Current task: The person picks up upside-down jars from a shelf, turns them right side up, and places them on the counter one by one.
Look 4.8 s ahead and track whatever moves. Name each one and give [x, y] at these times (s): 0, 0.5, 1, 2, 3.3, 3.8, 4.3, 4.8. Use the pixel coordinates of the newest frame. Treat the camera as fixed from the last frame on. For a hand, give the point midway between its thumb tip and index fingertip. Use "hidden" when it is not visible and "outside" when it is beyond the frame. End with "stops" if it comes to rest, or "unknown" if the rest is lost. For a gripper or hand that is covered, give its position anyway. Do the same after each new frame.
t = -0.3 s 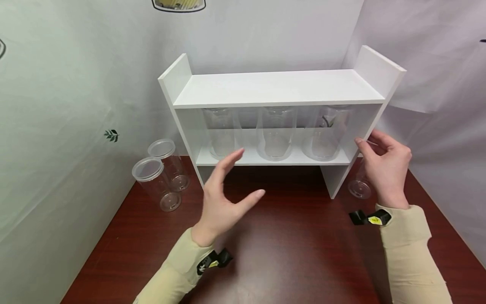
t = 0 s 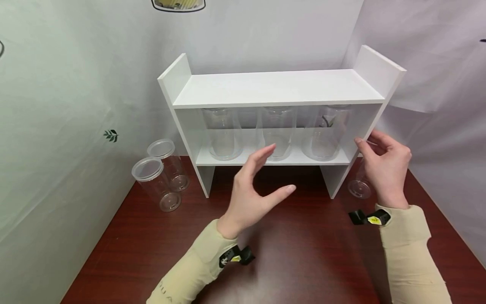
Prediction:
large clear plastic jar with lid: [327, 133] [327, 133] [327, 133] [333, 134] [336, 137] [328, 147] [302, 173] [279, 180]
left hand: [280, 167] [319, 148] [325, 129] [326, 130] [325, 138] [315, 155] [293, 183] [273, 188]
right hand: [362, 134] [362, 134] [360, 134] [361, 134] [361, 134] [363, 135] [362, 134] [367, 142]

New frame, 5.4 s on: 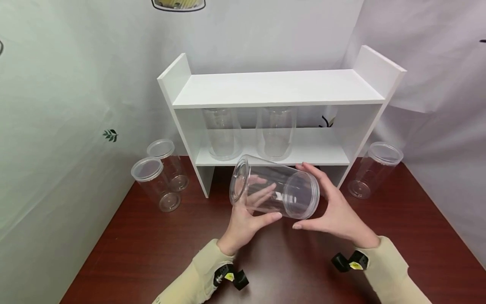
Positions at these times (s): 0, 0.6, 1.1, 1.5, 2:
large clear plastic jar with lid: [275, 187] [288, 187] [295, 189] [316, 195] [350, 191]
left hand: [267, 196] [245, 188] [194, 157] [178, 138] [186, 134]
right hand: [298, 196] [309, 195] [323, 190] [328, 190] [363, 188]

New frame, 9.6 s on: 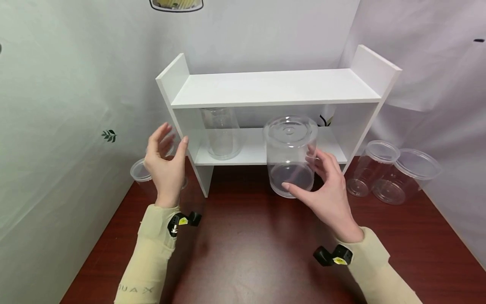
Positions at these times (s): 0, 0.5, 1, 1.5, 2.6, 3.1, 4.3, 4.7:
large clear plastic jar with lid: [291, 157] [281, 170] [270, 188] [267, 195] [240, 191] [232, 197] [222, 203] [222, 203]
left hand: [171, 130] [201, 146] [254, 195] [252, 194] [228, 203] [220, 210] [195, 191] [199, 170]
right hand: [294, 166] [288, 177] [277, 189] [271, 195] [379, 131] [369, 129] [365, 124] [364, 124]

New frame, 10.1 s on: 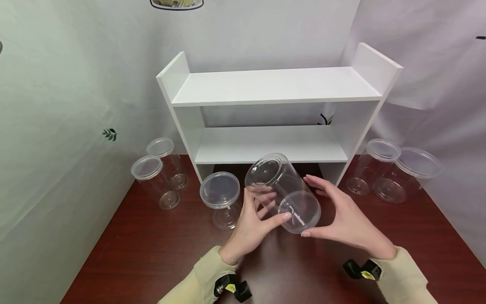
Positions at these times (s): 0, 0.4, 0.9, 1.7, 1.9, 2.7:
large clear plastic jar with lid: [283, 193] [286, 192] [299, 185] [301, 189] [306, 190] [309, 188]
left hand: [274, 201] [277, 201] [265, 192] [179, 147] [174, 139] [183, 131]
right hand: [305, 205] [301, 206] [316, 200] [325, 190] [325, 189] [317, 184]

